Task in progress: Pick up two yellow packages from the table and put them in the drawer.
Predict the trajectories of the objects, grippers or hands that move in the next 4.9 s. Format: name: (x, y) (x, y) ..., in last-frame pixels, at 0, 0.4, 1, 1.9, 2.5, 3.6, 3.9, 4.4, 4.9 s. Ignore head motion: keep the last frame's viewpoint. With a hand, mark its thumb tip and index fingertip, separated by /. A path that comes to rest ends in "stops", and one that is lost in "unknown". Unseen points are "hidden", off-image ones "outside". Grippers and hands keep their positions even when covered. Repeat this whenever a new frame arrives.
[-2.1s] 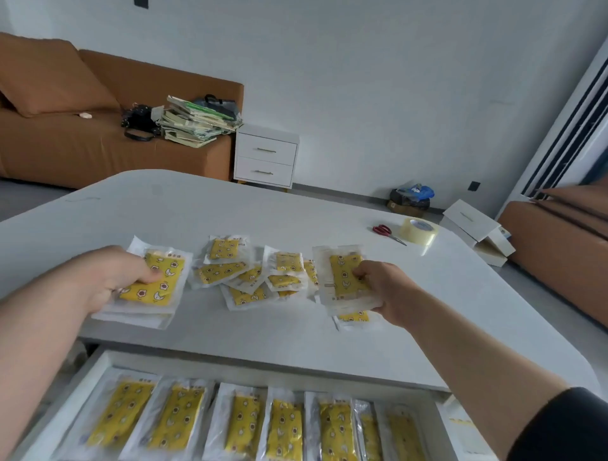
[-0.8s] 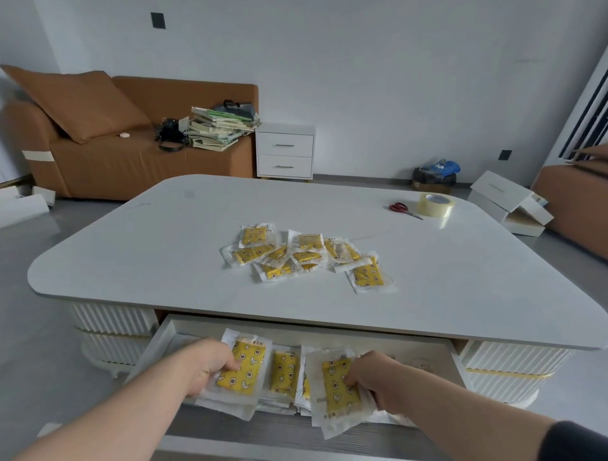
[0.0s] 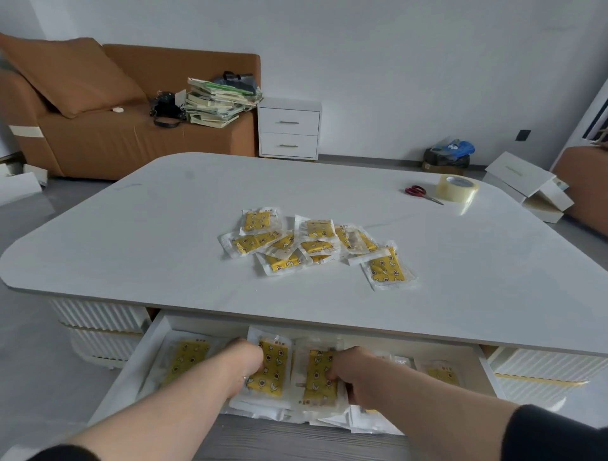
bunch of yellow packages: (268, 371) (263, 373) (257, 372) (262, 382) (261, 378) (258, 372) (254, 363) stops
bunch of yellow packages: (320, 378) (319, 382) (305, 380) (299, 380) (299, 379) (304, 379) (302, 369) stops
left hand: (255, 370)/(253, 360) (247, 364)/(244, 355) (237, 362)/(228, 343) (264, 413)/(283, 340) (273, 415)/(276, 336) (268, 375)/(269, 341) (259, 369)/(260, 353) (261, 276)/(265, 285) (276, 247)/(280, 253)
right hand: (333, 378)/(330, 374) (339, 383)/(333, 377) (327, 372)/(330, 365) (302, 419)/(293, 356) (295, 415)/(292, 355) (306, 365)/(301, 349) (327, 356)/(316, 355) (397, 312)/(387, 309) (415, 270)/(414, 275)

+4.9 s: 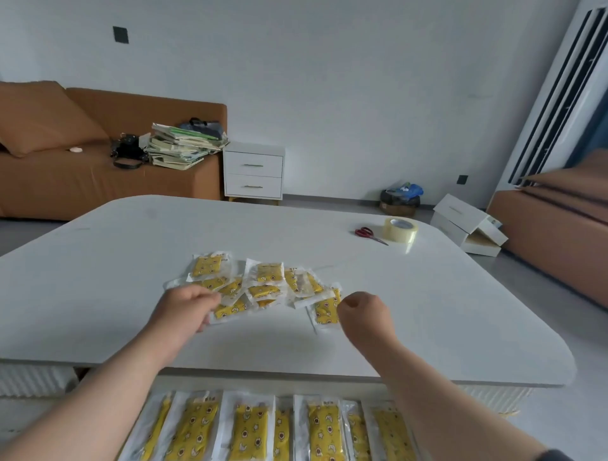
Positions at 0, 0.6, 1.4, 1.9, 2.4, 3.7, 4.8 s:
bunch of yellow packages: (268, 272) (268, 272) (272, 282) (270, 295) (270, 295) (252, 308) (250, 300)
bunch of yellow packages: (327, 310) (332, 316) (358, 289) (341, 280) (317, 299) (319, 315) (325, 318)
left hand: (217, 296)/(220, 302) (232, 279)/(236, 279) (276, 277)/(272, 283) (267, 296)/(276, 288) (277, 288)/(258, 285) (248, 297)/(237, 298) (264, 298)/(242, 287)
right hand: (352, 313)/(349, 319) (334, 302)/(344, 298) (355, 290)/(360, 288) (336, 279)/(340, 275) (316, 296)/(327, 298) (317, 315)/(321, 310) (324, 317)/(327, 310)

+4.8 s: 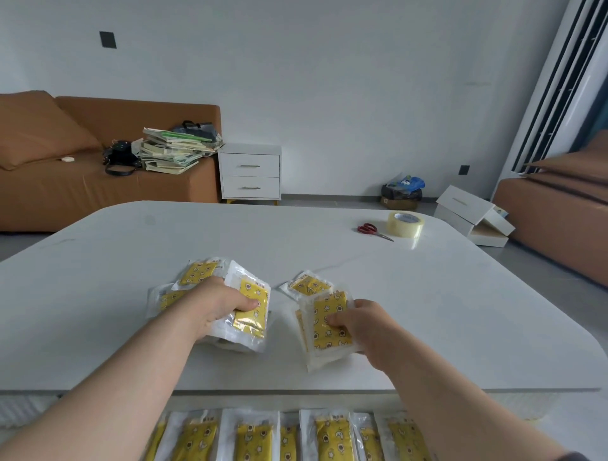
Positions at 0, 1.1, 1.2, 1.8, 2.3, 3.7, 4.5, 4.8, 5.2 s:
bunch of yellow packages: (246, 308) outside outside (285, 458) (291, 455) stops
bunch of yellow packages: (329, 324) outside outside (401, 455) (388, 451) (382, 460) stops
left hand: (261, 306)/(237, 294) outside/(241, 460) outside/(246, 459) outside/(267, 441) (292, 454)/(271, 439) outside/(259, 409) outside/(300, 406) outside/(294, 403) outside/(282, 400)
right hand: (327, 323)/(331, 315) outside/(406, 443) outside/(403, 441) (405, 449)/(400, 429) (405, 460)/(395, 441) outside/(374, 435) outside/(361, 428) outside/(361, 428) outside/(361, 426)

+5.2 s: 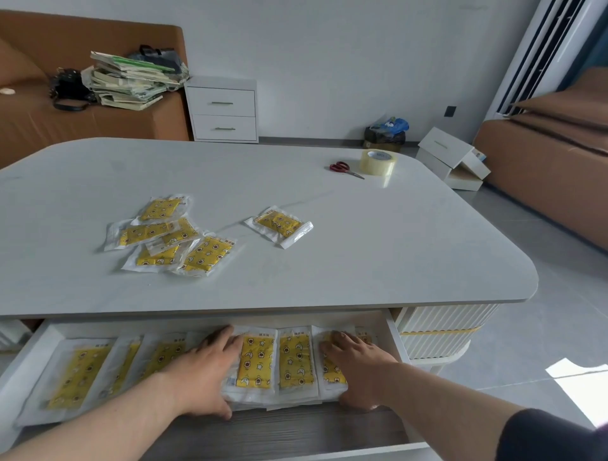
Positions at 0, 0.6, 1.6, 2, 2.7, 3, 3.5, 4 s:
bunch of yellow packages: (254, 363) (254, 364) (256, 362) (256, 362) (261, 348) stops
left hand: (240, 409)/(246, 321) (226, 406)/(234, 317) (261, 394)/(264, 331) (262, 394)/(264, 331) (244, 353)/(249, 328) (173, 300)/(179, 291) (145, 259)/(143, 272) (151, 220)/(149, 207)
right hand: (341, 388)/(319, 340) (342, 393)/(320, 341) (328, 388)/(320, 336) (326, 385)/(317, 333) (322, 336)/(320, 320) (306, 317)/(300, 312) (280, 263)/(278, 261) (272, 223)/(267, 221)

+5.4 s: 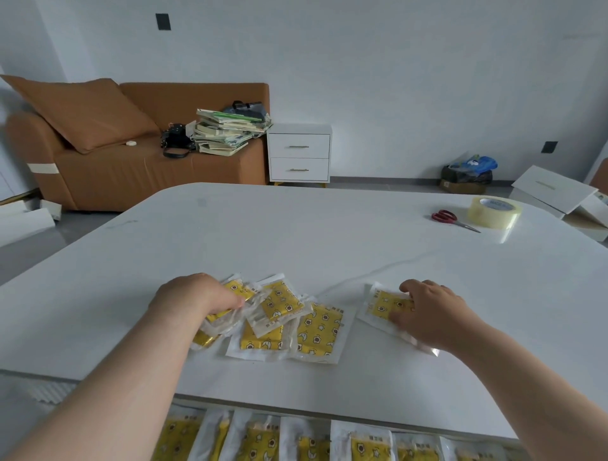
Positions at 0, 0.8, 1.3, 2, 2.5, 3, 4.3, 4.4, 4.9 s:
bunch of yellow packages: (228, 299) (200, 310) (216, 316) (215, 301) (195, 277) (205, 343) (165, 451) (169, 447) (170, 445)
bunch of yellow packages: (391, 309) (403, 310) (290, 290) (275, 296) (298, 275) (364, 325) outside (272, 457) (247, 452)
left hand: (247, 303)/(208, 296) (208, 302)/(188, 300) (216, 308)/(187, 297) (216, 297)/(200, 292) (198, 272)/(194, 263) (192, 360)/(195, 335) (132, 457)/(134, 429) (140, 450)/(144, 428) (133, 452)/(151, 413)
right hand: (390, 307)/(398, 292) (389, 305)/(409, 297) (278, 280)/(288, 282) (257, 295)/(270, 288) (303, 271)/(298, 272) (376, 340)/(373, 312) (301, 453)/(303, 441) (285, 456)/(287, 444) outside/(274, 444)

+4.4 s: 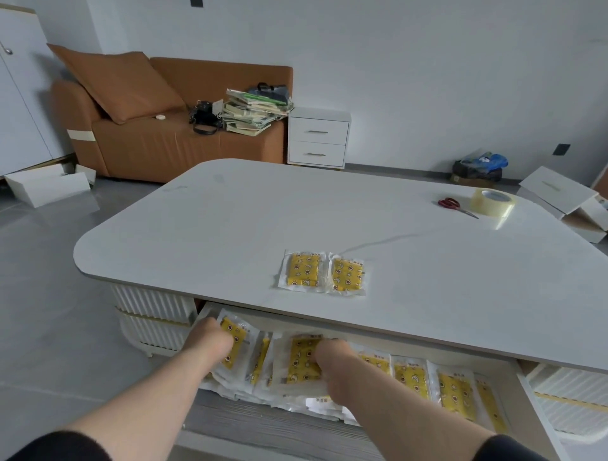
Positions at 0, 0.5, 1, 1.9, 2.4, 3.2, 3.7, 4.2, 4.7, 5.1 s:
bunch of yellow packages: (303, 361) (284, 358) (272, 357) (260, 361) (262, 359) (264, 361) stops
yellow package: (347, 275) (347, 275) (347, 275) (347, 275) (347, 275) (347, 275) (347, 275) (347, 275) (347, 275) (360, 291)
left hand: (217, 340)/(215, 330) (211, 342)/(218, 322) (209, 340)/(221, 338) (225, 393)/(241, 329) (240, 377)/(240, 330) (225, 358)/(235, 331) (218, 341)/(214, 352) (284, 292)/(281, 302) (305, 263)/(303, 257) (306, 272)/(290, 274)
right hand: (315, 355)/(315, 353) (308, 361)/(304, 354) (293, 351)/(291, 348) (256, 390)/(255, 348) (248, 383)/(258, 349) (260, 365)/(269, 348) (276, 355)/(271, 351) (347, 317)/(343, 315) (342, 276)/(337, 267) (362, 287)/(367, 291)

